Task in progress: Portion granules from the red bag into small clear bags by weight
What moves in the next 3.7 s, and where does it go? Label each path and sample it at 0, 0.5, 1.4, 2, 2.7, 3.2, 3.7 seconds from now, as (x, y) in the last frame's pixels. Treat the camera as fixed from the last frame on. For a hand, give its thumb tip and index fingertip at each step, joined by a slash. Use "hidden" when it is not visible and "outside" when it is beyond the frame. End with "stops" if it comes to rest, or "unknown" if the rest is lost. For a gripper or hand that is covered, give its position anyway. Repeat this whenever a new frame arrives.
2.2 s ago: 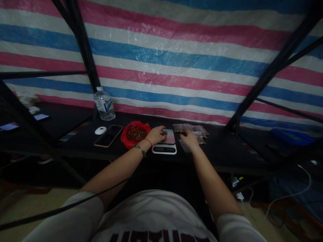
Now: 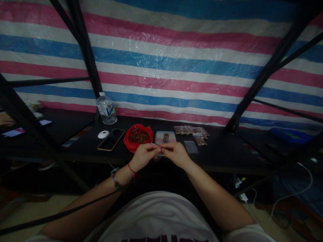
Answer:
small clear zip bag: (159, 152) (158, 152) (160, 151) (157, 154) (156, 154) (142, 138) (142, 143)
left hand: (161, 150)/(160, 152) (160, 151)/(160, 156) (156, 153)/(155, 159) (162, 167)/(163, 145) (160, 163)/(161, 144) (150, 141)/(146, 132) (149, 146)/(146, 143)
right hand: (160, 150)/(155, 148) (158, 156)/(155, 154) (167, 150)/(162, 150) (159, 158)/(157, 152) (158, 158)/(155, 153) (165, 137)/(168, 129) (164, 138)/(166, 131)

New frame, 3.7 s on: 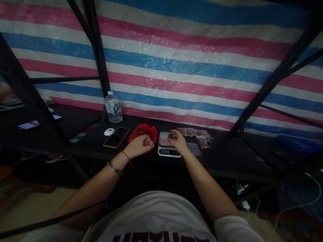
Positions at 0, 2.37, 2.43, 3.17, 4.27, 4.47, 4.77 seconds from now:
small clear measuring cup: (173, 137) (143, 136) (143, 136) (145, 133) (146, 134) (148, 136) (145, 138)
small clear zip bag: (148, 142) (132, 139) (131, 139) (129, 137) (129, 139) (128, 138) (131, 140)
left hand: (154, 145)/(151, 143) (132, 131)/(136, 134) (132, 131)/(136, 134) (130, 130)/(132, 132) (130, 131)/(133, 134) (130, 131)/(132, 133) (133, 133)/(137, 136)
right hand: (168, 139)/(170, 131) (145, 140)/(142, 138) (144, 140)/(141, 137) (144, 137)/(142, 134) (145, 139)/(143, 135) (149, 142)/(147, 140) (144, 143)/(142, 142)

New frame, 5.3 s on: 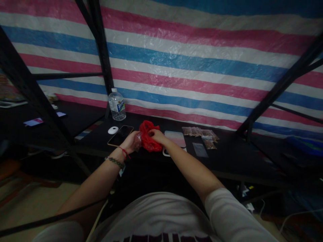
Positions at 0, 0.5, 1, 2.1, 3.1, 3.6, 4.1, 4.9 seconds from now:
small clear measuring cup: (151, 134) (155, 130) (174, 132) (177, 138) stops
small clear zip bag: (137, 141) (133, 138) (133, 137) (172, 157) (196, 143) (197, 145) (197, 148) (195, 150)
left hand: (141, 133)/(145, 135) (136, 131)/(139, 133) (139, 129)/(137, 128) (175, 163)/(175, 147) (149, 137)/(151, 138) unknown
right hand: (149, 138)/(146, 135) (152, 134)/(153, 128) (171, 135)/(173, 130) (183, 156)/(174, 156) (201, 145)/(197, 139) (201, 147)/(197, 143) (201, 150)/(197, 146) (200, 151)/(195, 148)

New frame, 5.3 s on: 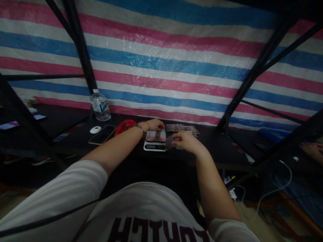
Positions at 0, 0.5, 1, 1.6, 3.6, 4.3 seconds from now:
left hand: (160, 131)/(164, 130) (159, 129)/(164, 129) (161, 131)/(162, 130) (136, 133)/(137, 132) (156, 130)/(156, 130) (137, 127)/(140, 126)
right hand: (174, 143)/(171, 141) (174, 142)/(172, 141) (174, 141)/(172, 140) (173, 142)/(172, 141) (174, 142)/(172, 142) (169, 141)/(163, 139)

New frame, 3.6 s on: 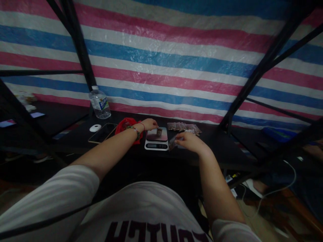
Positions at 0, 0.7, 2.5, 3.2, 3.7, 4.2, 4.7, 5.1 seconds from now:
small clear measuring cup: (159, 133) (159, 133) (161, 128) (153, 136) (155, 136) (158, 132) (152, 132) (153, 131)
small clear zip bag: (173, 143) (167, 140) hidden (148, 141) (147, 140) (140, 143) (136, 147) (152, 147)
left hand: (157, 128)/(157, 128) (137, 126)/(141, 124) unknown
right hand: (176, 142)/(174, 142) (171, 140)/(164, 138) (158, 131)/(159, 125) (152, 142)/(151, 133) (154, 144)/(151, 130) (158, 135)/(158, 127) (151, 137)/(150, 130) (157, 139)/(156, 141)

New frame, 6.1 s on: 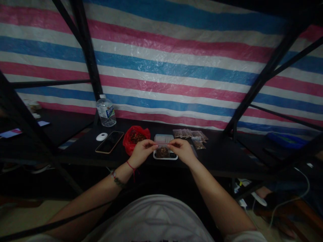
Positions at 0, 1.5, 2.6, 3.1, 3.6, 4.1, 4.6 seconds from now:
small clear zip bag: (162, 151) (161, 153) hidden hidden (195, 140) stops
left hand: (159, 146)/(157, 147) (158, 147)/(156, 147) (138, 141)/(141, 143) (138, 142)/(142, 142) (134, 144)/(139, 144) (137, 131)/(133, 123) (140, 129)/(141, 128)

